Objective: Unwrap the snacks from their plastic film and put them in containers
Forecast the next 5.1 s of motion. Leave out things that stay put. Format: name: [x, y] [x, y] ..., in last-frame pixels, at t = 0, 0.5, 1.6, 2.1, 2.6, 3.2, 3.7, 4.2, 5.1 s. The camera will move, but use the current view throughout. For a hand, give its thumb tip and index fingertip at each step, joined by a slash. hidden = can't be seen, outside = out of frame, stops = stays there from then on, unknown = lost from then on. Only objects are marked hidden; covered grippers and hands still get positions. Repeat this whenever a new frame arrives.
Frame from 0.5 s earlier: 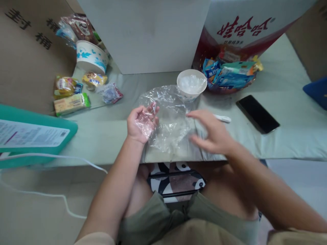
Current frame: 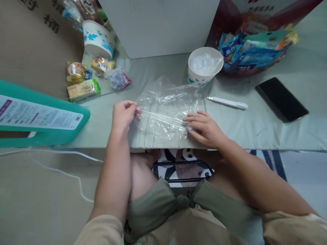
clear plastic film: [166, 112] [172, 116] [187, 113] [186, 113] [180, 119] [175, 124] [183, 116] [185, 118] [183, 119]
left hand: [136, 108]/[137, 106] [151, 94]/[149, 99] [163, 120]/[162, 115] [157, 108]/[154, 114] [149, 122]/[142, 127] [160, 123]/[158, 109] [157, 108]/[168, 116] [168, 116]/[169, 119] [177, 118]/[176, 114]
right hand: [189, 129]/[185, 130] [196, 142]/[189, 139] [219, 102]/[218, 107] [223, 99]/[224, 108] [210, 107]/[210, 102] [185, 126]/[182, 100] [180, 121]/[184, 124] [192, 119]/[192, 117] [192, 117]/[193, 109]

